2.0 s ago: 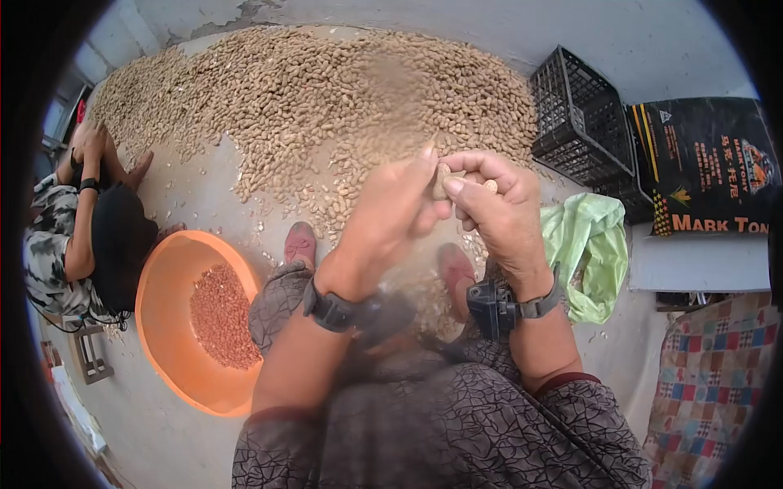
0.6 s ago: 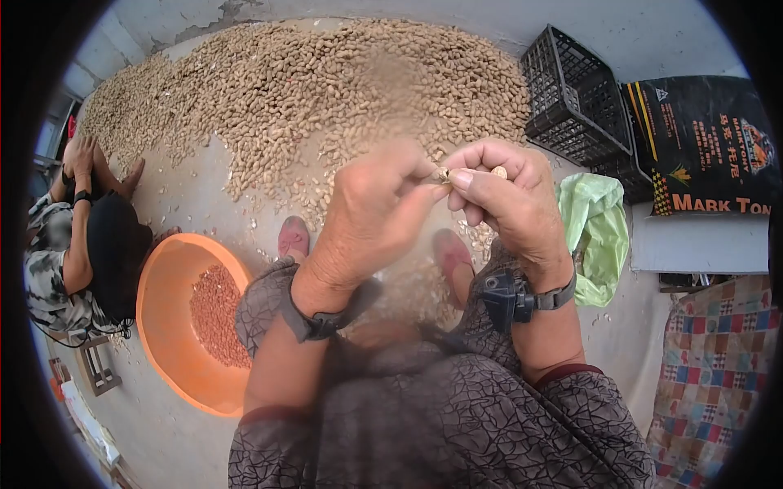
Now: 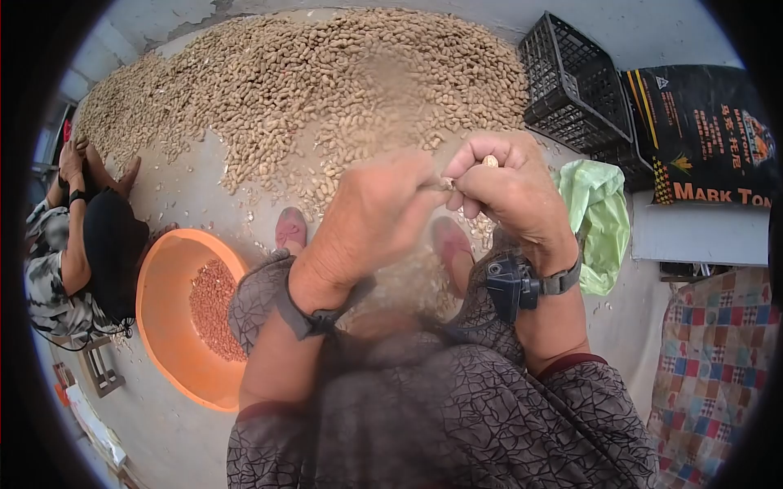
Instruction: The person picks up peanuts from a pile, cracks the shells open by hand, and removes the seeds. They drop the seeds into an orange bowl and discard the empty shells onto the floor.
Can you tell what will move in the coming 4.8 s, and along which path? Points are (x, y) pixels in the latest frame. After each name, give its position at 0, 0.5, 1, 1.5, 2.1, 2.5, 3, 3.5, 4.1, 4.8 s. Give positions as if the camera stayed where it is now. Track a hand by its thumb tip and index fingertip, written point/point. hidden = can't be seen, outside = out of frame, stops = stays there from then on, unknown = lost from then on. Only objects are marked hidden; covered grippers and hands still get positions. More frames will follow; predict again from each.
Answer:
peanut pod: (445, 183) (429, 167) (423, 175) (434, 178) (419, 185) (427, 185) (422, 195) (424, 192) hidden hidden
handful of unshelled peanuts: (489, 164) (483, 157) (485, 164) (481, 160) (471, 173) (478, 171) (466, 184) (471, 182) (452, 191) (432, 201)
left hand: (436, 191)/(436, 182) (421, 159)/(431, 163) (402, 147)/(426, 151) (424, 169)/(443, 173) (421, 179)/(446, 182) (426, 185)/(443, 187) (430, 191)/(441, 193) (428, 189)/(447, 186) (371, 146)/(392, 146) (413, 177)/(416, 176)
right hand: (464, 175)/(454, 182) (448, 157)/(442, 165) (450, 166)/(443, 172) (443, 160)/(434, 153) (432, 175)/(432, 174) (435, 172)/(433, 175) (429, 186)/(428, 185) (434, 184)/(430, 184) (449, 164)/(438, 190) (423, 129)/(401, 180)

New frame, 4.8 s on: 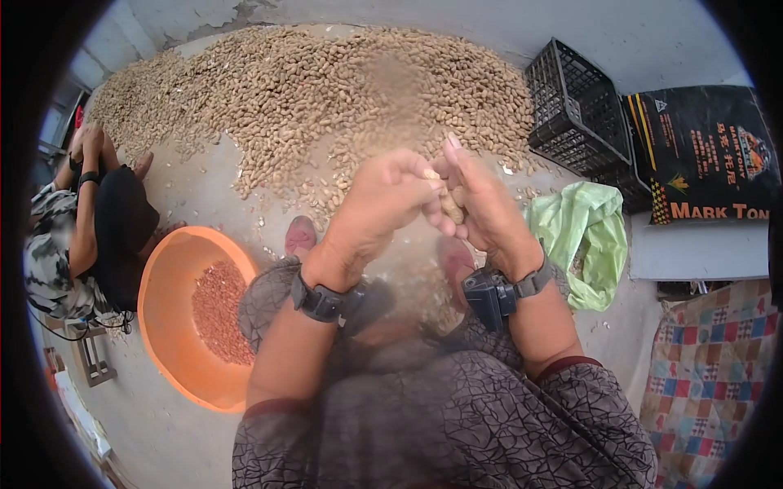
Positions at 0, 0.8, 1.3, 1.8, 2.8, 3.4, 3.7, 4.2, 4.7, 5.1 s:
peanut pod: (432, 177) (435, 175) (441, 166) (443, 174) (457, 181) (463, 174) (440, 151) (436, 160) (423, 164) (425, 165)
left hand: (439, 182)/(441, 182) (419, 172)/(432, 170) (429, 170)/(441, 158) (432, 179)/(436, 162) (439, 200)/(464, 180) (464, 184)/(474, 180) (436, 156)/(453, 143) (425, 162)/(444, 146) (411, 165)/(434, 152) (419, 157)/(438, 149)
right hand: (448, 142)/(425, 186) (449, 169)/(442, 169) (448, 168)/(441, 170) (449, 171)/(445, 179) (438, 192)/(423, 165) (452, 165)/(435, 178) (465, 147)/(451, 157) (441, 162)/(440, 174) (434, 171)/(431, 173) (442, 174)/(438, 168)

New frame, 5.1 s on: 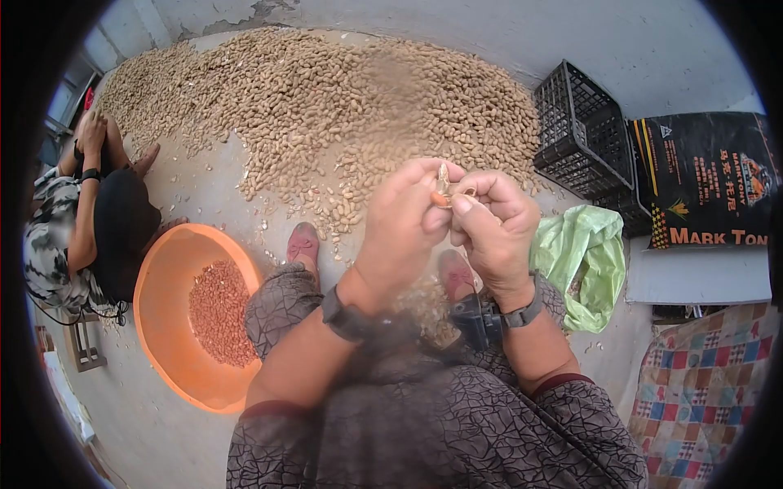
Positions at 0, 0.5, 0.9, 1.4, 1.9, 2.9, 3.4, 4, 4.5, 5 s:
peanut pod: hidden hidden hidden hidden hidden (441, 171) (457, 189) (465, 191) (471, 195) (475, 203)
left hand: (438, 179)/(456, 171) (426, 182)/(447, 189) (449, 224)/(464, 195) (471, 223)/(485, 205) (449, 221)/(460, 213) (428, 162)/(437, 171) (445, 186)/(457, 185) (455, 191)/(473, 186) (468, 197)/(484, 195) (476, 212)/(492, 203)
right hand: (459, 197)/(456, 191) (469, 184)/(460, 182) (476, 180)/(468, 215) (484, 163)/(459, 193) (470, 169)/(448, 202) (460, 194)/(462, 184) (467, 188)/(461, 179) (460, 191)/(444, 175) (461, 201)/(446, 180) (469, 194)/(461, 195)

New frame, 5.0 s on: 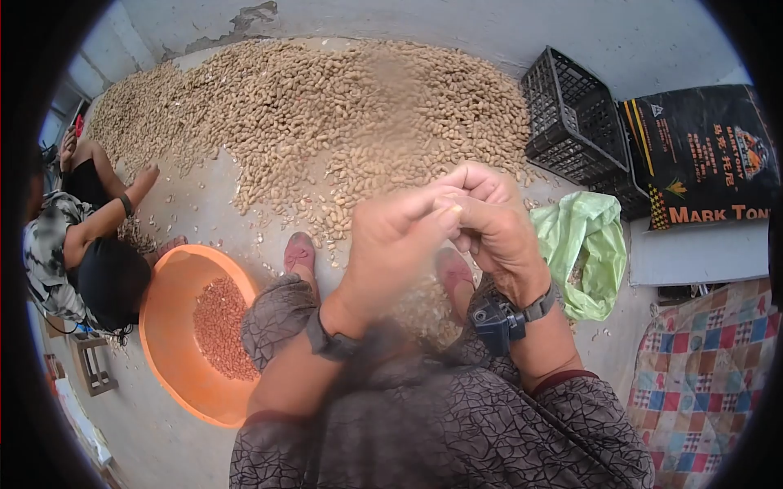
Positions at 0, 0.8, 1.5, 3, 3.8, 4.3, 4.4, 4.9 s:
peanut pod: (450, 205) (425, 181) (434, 185) (423, 188) (438, 185) hidden hidden hidden
peanut pod: hidden hidden hidden hidden hidden hidden (464, 215) (430, 181)
left hand: (451, 215)/(469, 204) (414, 178)/(437, 187) (428, 185)/(437, 196) (418, 176)/(433, 163) (404, 174)/(429, 188) (457, 211)/(468, 199) (459, 218)/(468, 204) (424, 178)/(426, 177)
right hand: (443, 197)/(436, 198) (445, 180)/(439, 177) (450, 190)/(441, 187) (442, 189)/(432, 184) (453, 192)/(446, 191) (458, 163)/(436, 195) (463, 157)/(436, 186) (452, 172)/(442, 187)

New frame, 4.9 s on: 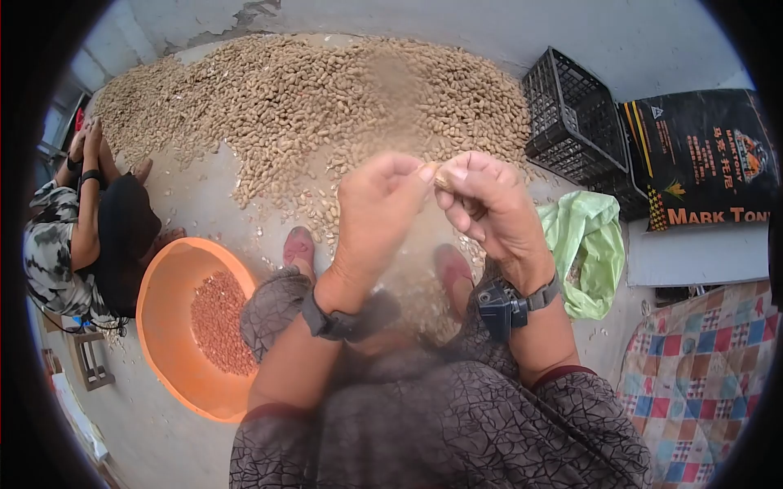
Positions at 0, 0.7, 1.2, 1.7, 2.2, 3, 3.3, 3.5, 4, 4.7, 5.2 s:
peanut pod: (434, 172) (419, 174) (439, 172) (460, 179) (450, 163) (458, 167) (454, 169) (448, 169) (437, 166) (451, 173) (452, 182)
handful of unshelled peanuts: (471, 205) (469, 198) hidden hidden hidden hidden hidden hidden (480, 212) (487, 211) (477, 208)
left hand: (428, 170)/(430, 169) (405, 160)/(429, 170) (430, 173)/(455, 168) (447, 193)/(473, 172) (452, 179)/(474, 175) (455, 191)/(450, 192) (454, 187)/(447, 190) (447, 177)/(457, 189) (428, 166)/(448, 164) (446, 173)/(462, 161) (450, 180)/(464, 190)
right hand: (456, 164)/(446, 179) (471, 160)/(452, 172) (450, 178)/(429, 178) (453, 182)/(431, 190) (453, 166)/(443, 187) (444, 172)/(439, 194) (438, 175)/(440, 195) (431, 178)/(431, 188) (461, 164)/(438, 176) (465, 171)/(446, 181) (468, 182)/(445, 183)

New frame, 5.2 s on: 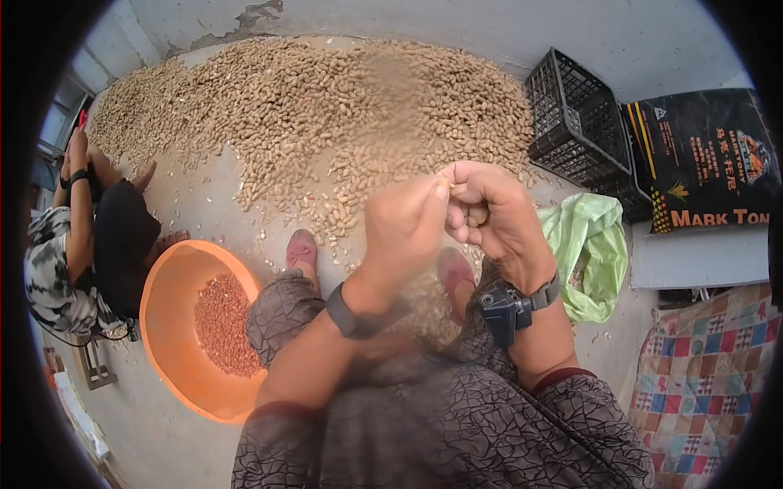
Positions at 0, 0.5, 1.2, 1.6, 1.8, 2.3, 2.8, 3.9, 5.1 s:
peanut pod: (449, 188) (444, 194) (441, 179) (437, 179) (439, 181) (433, 181) (452, 209) (438, 187) (431, 181)
left hand: (447, 186)/(461, 196) (437, 192)/(446, 207) (431, 175)/(450, 189) (422, 163)/(442, 155) (424, 165)/(441, 186) (416, 157)/(430, 200) (448, 199)/(443, 213) (409, 173)/(431, 207) (418, 159)/(442, 199)
right hand: (465, 188)/(442, 189) (457, 193)/(437, 195) (453, 205)/(438, 192) (450, 170)/(442, 181) (450, 173)/(445, 181) (442, 170)/(439, 186) (459, 176)/(460, 192) (452, 185)/(449, 184) (439, 191)/(427, 172)

